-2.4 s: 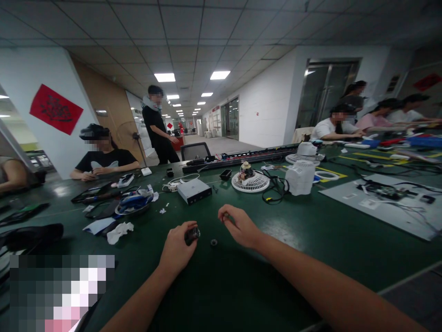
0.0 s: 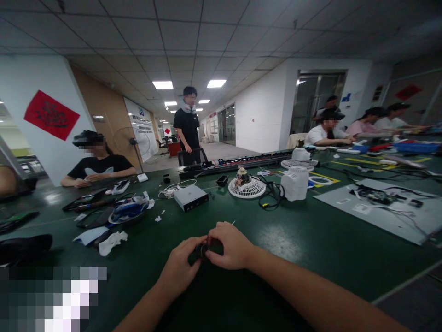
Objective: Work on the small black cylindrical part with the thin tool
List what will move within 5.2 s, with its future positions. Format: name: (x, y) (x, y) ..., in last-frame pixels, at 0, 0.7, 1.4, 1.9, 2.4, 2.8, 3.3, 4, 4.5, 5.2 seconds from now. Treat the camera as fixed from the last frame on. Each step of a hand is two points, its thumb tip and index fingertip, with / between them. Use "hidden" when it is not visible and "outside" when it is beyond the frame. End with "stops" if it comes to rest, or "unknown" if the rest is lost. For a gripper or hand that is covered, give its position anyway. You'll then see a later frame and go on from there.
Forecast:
small black cylindrical part: (198, 253) (192, 244) (191, 247) (191, 247) (190, 248) (192, 248) (190, 246) (196, 244) (197, 251) (202, 254)
thin screwdriver: (225, 232) (215, 229) (214, 233) (214, 231) (212, 231) (212, 232) (220, 226) (216, 235) (222, 236) (222, 230)
small round metal insert: (204, 251) (197, 242) (197, 244) (196, 243) (196, 244) (197, 245) (202, 254) hidden hidden hidden
left hand: (200, 257)/(208, 239) (195, 249)/(196, 229) (195, 251)/(197, 231) (195, 251)/(196, 230) (194, 250)/(196, 230) (194, 252)/(197, 231) (184, 250)/(197, 234) (194, 248)/(202, 234) (200, 257)/(206, 235) (202, 256)/(210, 238)
right hand: (208, 253)/(210, 247) (214, 225)/(215, 226) (211, 231)/(211, 232) (211, 229)/(211, 231) (211, 229)/(211, 231) (210, 229)/(210, 231) (215, 229)/(210, 231) (211, 237)/(203, 234) (207, 246)/(203, 247) (208, 246)/(210, 245)

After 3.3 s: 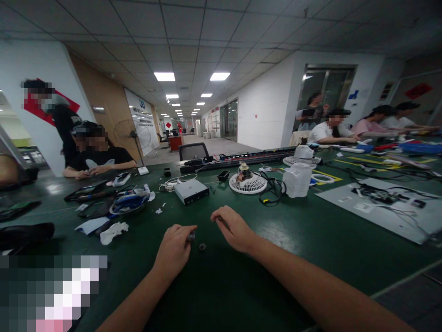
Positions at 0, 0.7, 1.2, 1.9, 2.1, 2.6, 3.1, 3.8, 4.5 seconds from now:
small black cylindrical part: (191, 238) (197, 236) (197, 243) (202, 246) (204, 247) (192, 237) stops
thin screwdriver: (221, 219) (216, 228) (222, 229) (223, 224) (223, 222) (223, 218) (213, 222) (229, 215) (223, 229)
small round metal insert: (202, 246) hidden hidden hidden hidden (198, 234) (196, 233) (201, 248) (206, 235)
left hand: (185, 242)/(197, 226) (194, 240)/(202, 226) (200, 249)/(206, 228) (202, 248)/(210, 231) (203, 249)/(211, 232) (194, 240)/(196, 229) (195, 240)/(196, 232) (189, 242)/(199, 235) (194, 244)/(199, 234)
right hand: (216, 222)/(210, 224) (211, 230)/(203, 226) (208, 239)/(203, 239) (208, 239)/(210, 237) (209, 241)/(212, 238) (220, 210)/(216, 212) (215, 217)/(213, 219) (221, 215)/(218, 217) (208, 238)/(207, 235)

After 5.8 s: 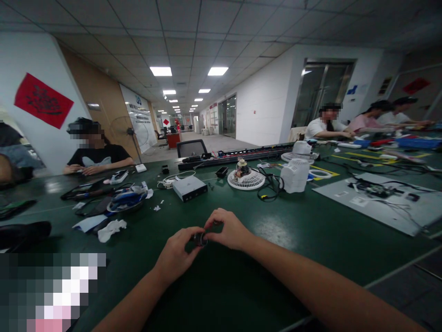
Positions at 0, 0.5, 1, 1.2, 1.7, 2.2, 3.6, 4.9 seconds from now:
small black cylindrical part: (196, 241) (199, 244) (195, 234) (190, 231) (190, 231) (188, 230) (187, 234) (194, 241)
thin screwdriver: hidden (215, 234) (218, 212) (226, 208) (211, 218) (210, 217) (217, 226) (219, 224)
small round metal insert: (203, 238) (205, 243) (200, 233) (195, 228) (195, 228) (193, 228) (197, 243) (203, 236)
left hand: (199, 246)/(204, 233) (199, 250)/(207, 234) (197, 240)/(200, 225) (193, 236)/(193, 220) (193, 235)/(193, 220) (192, 235)/(192, 219) (185, 238)/(192, 227) (199, 246)/(202, 229)
right hand: (205, 238)/(205, 232) (207, 244)/(209, 239) (213, 216)/(206, 206) (216, 208)/(211, 206) (211, 215)/(210, 215) (210, 216)/(209, 217) (204, 237)/(199, 231) (202, 238)/(205, 234)

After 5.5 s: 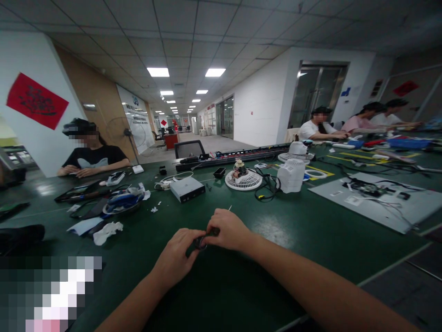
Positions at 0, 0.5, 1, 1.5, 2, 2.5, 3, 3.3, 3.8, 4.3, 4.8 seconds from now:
small black cylindrical part: (195, 245) (188, 228) (189, 231) (190, 231) (190, 238) (191, 239) (186, 238) (189, 237) (193, 236) (195, 239) (196, 248)
thin screwdriver: (220, 223) (226, 206) (209, 220) (210, 221) (208, 221) (209, 222) (222, 221) (218, 225) (214, 229) (215, 229) (218, 223)
small round metal insert: (202, 242) (191, 227) (193, 228) (194, 230) (196, 232) (197, 233) (203, 231) (204, 232) (199, 233) stops
left hand: (197, 247)/(205, 235) (190, 234)/(189, 219) (191, 237)/(191, 221) (192, 238)/(192, 222) (193, 241)/(196, 226) (192, 241)/(198, 228) (186, 240)/(194, 228) (189, 240)/(196, 227) (194, 240)/(199, 226) (196, 243)/(201, 228) (196, 249)/(209, 237)
right hand: (201, 244)/(208, 236) (218, 204)/(213, 204) (207, 218)/(205, 219) (208, 219)/(206, 221) (208, 218)/(206, 221) (207, 219)/(206, 222) (204, 232)/(201, 222) (204, 234)/(202, 231) (200, 235)/(199, 232) (201, 236)/(201, 234) (202, 244)/(206, 236)

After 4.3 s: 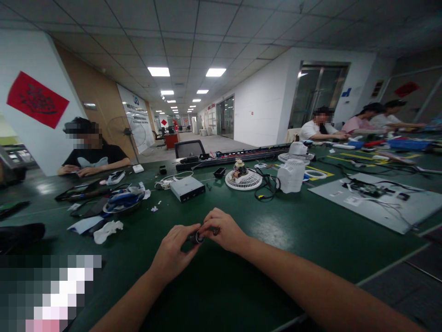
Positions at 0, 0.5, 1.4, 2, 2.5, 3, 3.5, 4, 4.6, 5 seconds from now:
small black cylindrical part: (195, 239) (196, 247) (194, 235) (188, 232) (187, 232) (187, 236) stops
thin screwdriver: (215, 229) (218, 223) (214, 217) (209, 216) stops
small round metal insert: (200, 237) (199, 236) (198, 234) (193, 229) (192, 229) (193, 231) stops
left hand: (196, 243)/(201, 227) (196, 248)/(208, 236) (193, 240)/(198, 224) (189, 236)/(190, 218) (189, 237)/(191, 221) (191, 238)/(194, 226) (192, 240)/(196, 227) stops
right hand: (201, 235)/(201, 234) (201, 244)/(205, 235) (209, 222)/(206, 218) (210, 212)/(207, 215) (210, 211)/(207, 216) (211, 209)/(208, 215) (212, 208)/(209, 216) (209, 210)/(208, 216) stops

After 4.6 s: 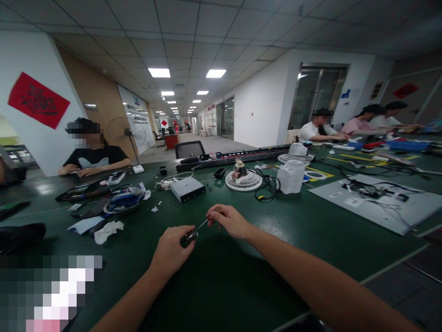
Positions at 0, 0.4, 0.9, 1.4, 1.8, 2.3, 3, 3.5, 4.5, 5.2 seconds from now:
thin screwdriver: (209, 219) (208, 218) (213, 217) (209, 219) (213, 216) (216, 227) (213, 229) (215, 227) (216, 214) (210, 218)
right hand: (209, 212)/(208, 216) (209, 212)/(208, 216) (215, 208)/(212, 215) (210, 213)/(208, 218) (214, 209)/(213, 215) (202, 244)/(200, 235) (203, 234)/(199, 227) (202, 236)/(199, 236) (211, 222)/(209, 215) (211, 216)/(208, 218)

